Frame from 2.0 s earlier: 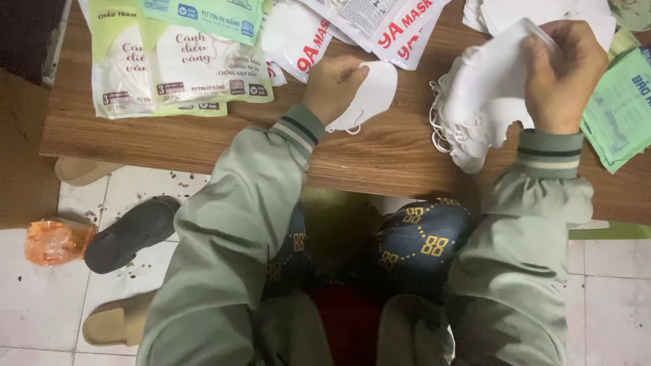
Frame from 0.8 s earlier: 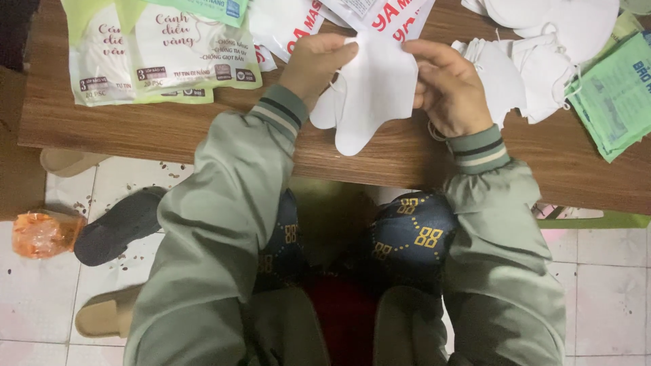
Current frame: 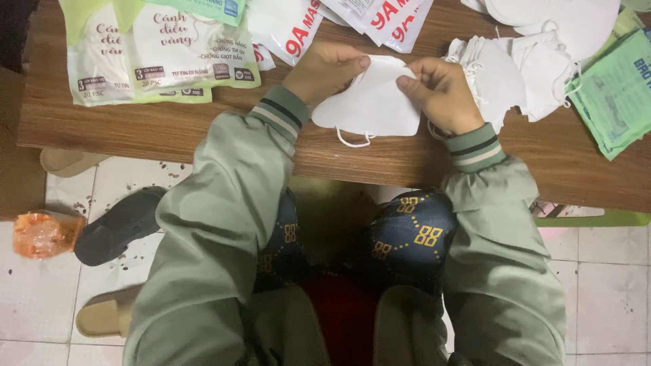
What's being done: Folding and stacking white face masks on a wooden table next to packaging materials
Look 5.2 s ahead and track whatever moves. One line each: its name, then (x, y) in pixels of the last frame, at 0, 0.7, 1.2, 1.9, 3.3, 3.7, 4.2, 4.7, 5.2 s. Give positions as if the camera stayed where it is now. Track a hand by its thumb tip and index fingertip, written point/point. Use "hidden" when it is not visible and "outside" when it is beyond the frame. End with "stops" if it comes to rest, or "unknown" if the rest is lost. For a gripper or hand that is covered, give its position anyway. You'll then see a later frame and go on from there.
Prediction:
stack of white face masks: (366, 94) (365, 98) (374, 98) (372, 77) (393, 74) (373, 111) (377, 91) (375, 92) (369, 84)
white face mask: hidden hidden hidden hidden (393, 117) (392, 110) (472, 81) (454, 94) (460, 89)
left hand: (367, 59)/(376, 65) (368, 73)/(373, 65) (366, 78)/(387, 37) (360, 60)/(375, 53) (404, 94)/(410, 81) (389, 78)/(372, 95) (376, 58)/(350, 81) (374, 61)/(344, 82) (368, 59)/(369, 73)
right hand: (398, 81)/(402, 82) (388, 79)/(400, 59) (388, 78)/(396, 68) (520, 83)/(550, 79) (416, 60)/(414, 60) (404, 77)/(417, 57) (515, 51)/(530, 46) (475, 84)/(495, 81) (495, 73)/(499, 69)

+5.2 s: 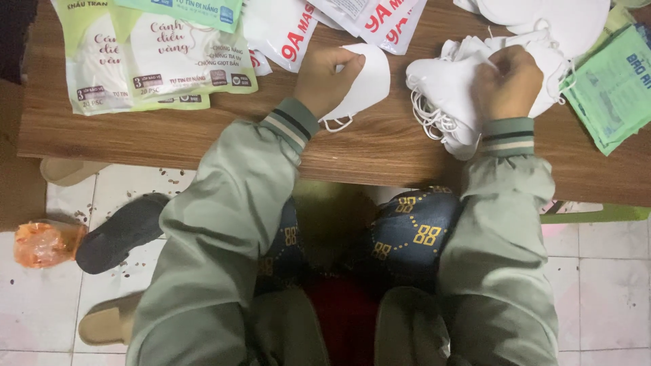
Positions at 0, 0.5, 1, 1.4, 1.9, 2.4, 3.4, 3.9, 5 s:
stack of white face masks: (363, 81) (364, 75) (370, 96) (368, 90) (369, 91) (362, 87) (367, 105) (367, 113) (366, 100)
white face mask: (454, 85) (377, 119) hidden hidden hidden hidden hidden hidden hidden
white face mask: hidden hidden (427, 81) (442, 86) (441, 90) (428, 103) (370, 121) (370, 125) hidden
left hand: (361, 57)/(362, 70) (375, 57)/(373, 79) (372, 72)/(363, 84) (369, 69)/(358, 85) (369, 70)/(362, 84) (361, 64)/(358, 73) (375, 85)/(366, 97) (380, 93)/(372, 103) (367, 74)/(349, 89)
right hand: (487, 69)/(491, 64) (391, 85)/(396, 76) (436, 61)/(434, 53) (457, 77)/(484, 64) (452, 81)/(476, 71) (430, 95)/(447, 72) (379, 105)/(394, 75) (376, 98)/(397, 66) (458, 84)/(497, 58)

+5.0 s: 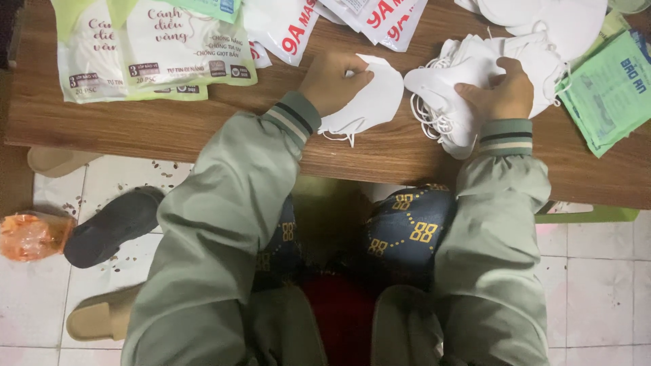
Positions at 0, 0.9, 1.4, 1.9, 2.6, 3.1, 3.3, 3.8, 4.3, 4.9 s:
stack of white face masks: (368, 100) (359, 100) (367, 110) (372, 98) (369, 91) (368, 88) (368, 88) (366, 81) (364, 96) (368, 110)
white face mask: (446, 87) (376, 117) (371, 116) hidden hidden hidden hidden hidden hidden hidden
white face mask: hidden hidden hidden (480, 82) (482, 80) (466, 82) (482, 73) (455, 79) (380, 122) (372, 118)
left hand: (370, 73)/(352, 87) (373, 78)/(358, 91) (377, 82)/(372, 89) (372, 73)/(360, 86) (368, 68)/(360, 79) (365, 64)/(358, 78) (366, 64)/(357, 78) (362, 58)/(342, 72) (378, 78)/(371, 90) (380, 79)/(374, 90)
right hand: (458, 86)/(497, 61) (392, 94)/(397, 91) (385, 91)/(389, 87) (521, 71)/(543, 67) (525, 58)/(521, 44) (506, 72)/(497, 57) (529, 54)/(529, 47) (508, 59)/(523, 42) (399, 97)/(404, 73) (389, 86)/(403, 74)

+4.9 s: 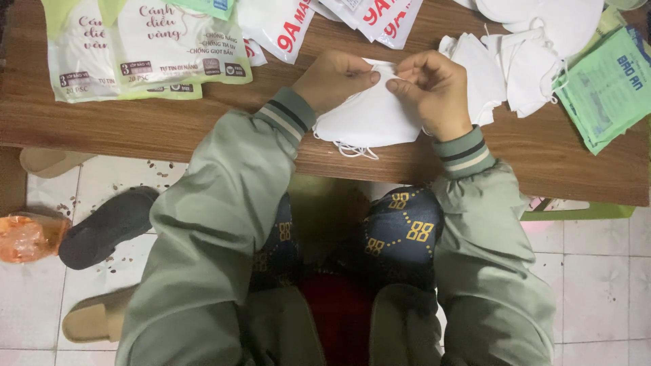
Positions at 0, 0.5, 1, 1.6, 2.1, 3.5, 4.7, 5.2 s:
stack of white face masks: (366, 108) (370, 98) (372, 67) (369, 82) (362, 82) (360, 86) (359, 112) (369, 105)
white face mask: hidden hidden hidden hidden (472, 75) (378, 98) hidden hidden
left hand: (379, 76)/(372, 87) (370, 58)/(374, 67) (342, 27)/(352, 36) (364, 42)/(371, 51) (355, 53)/(351, 63) (366, 61)/(363, 68) (364, 79)/(359, 86) (360, 64)/(355, 68)
right hand: (387, 83)/(401, 71) (394, 73)/(405, 62) (424, 67)/(432, 59) (413, 67)/(415, 71) (482, 74)/(516, 65) (403, 68)/(400, 63) (397, 74)/(401, 71) (445, 69)/(446, 59)

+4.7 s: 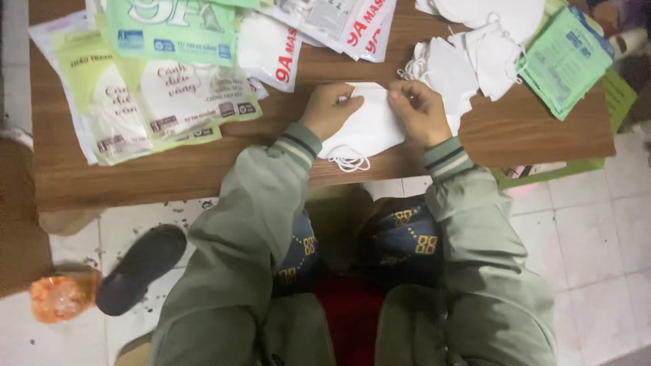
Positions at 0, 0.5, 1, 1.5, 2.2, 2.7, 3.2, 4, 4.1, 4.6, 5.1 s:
stack of white face masks: (362, 124) (369, 116) (365, 115) (360, 101) (352, 121) (361, 112) (356, 80) (372, 99) (372, 104) (369, 95) (371, 90)
left hand: (361, 96)/(357, 102) (356, 84)/(351, 87) (365, 88)/(346, 52) (349, 88)/(340, 56) (355, 69)/(356, 91) (362, 56)/(349, 88) (391, 84)/(343, 70) (366, 66)/(338, 30) (374, 56)/(367, 51) (366, 50)/(370, 58) (374, 43)/(397, 52)
right hand: (390, 89)/(392, 85) (430, 79)/(428, 69) (381, 93)/(383, 67) (404, 94)/(396, 69) (353, 119)/(359, 113) (362, 115)/(365, 104) (373, 95)/(374, 75) (379, 88)/(376, 68) (371, 87)/(374, 79) (402, 78)/(380, 66) (401, 77)/(389, 46)

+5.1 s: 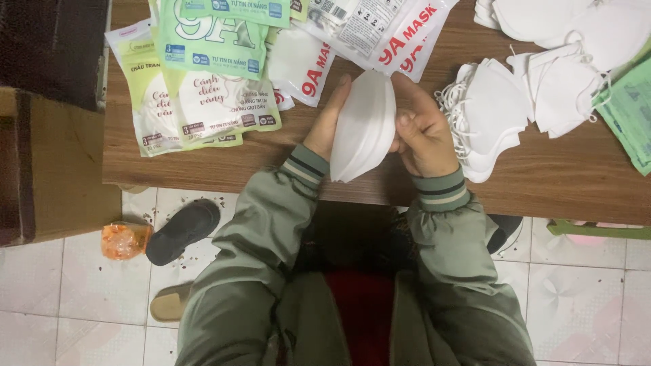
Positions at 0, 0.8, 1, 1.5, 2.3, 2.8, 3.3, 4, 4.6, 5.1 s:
left hand: (364, 83)/(394, 91) (363, 88)/(390, 93) (360, 92)/(382, 92) (367, 80)/(387, 77) (365, 86)/(386, 80) (361, 80)/(391, 87) (363, 82)/(392, 91) (363, 81)/(384, 79) (371, 84)/(392, 87) (362, 87)/(382, 89)
right hand: (398, 116)/(396, 78) (386, 123)/(390, 102) (397, 119)/(389, 111) (381, 123)/(387, 91) (387, 123)/(392, 79) (384, 131)/(392, 81) (383, 133)/(396, 81) (382, 127)/(393, 82) (386, 132)/(389, 102) (397, 122)/(386, 107)

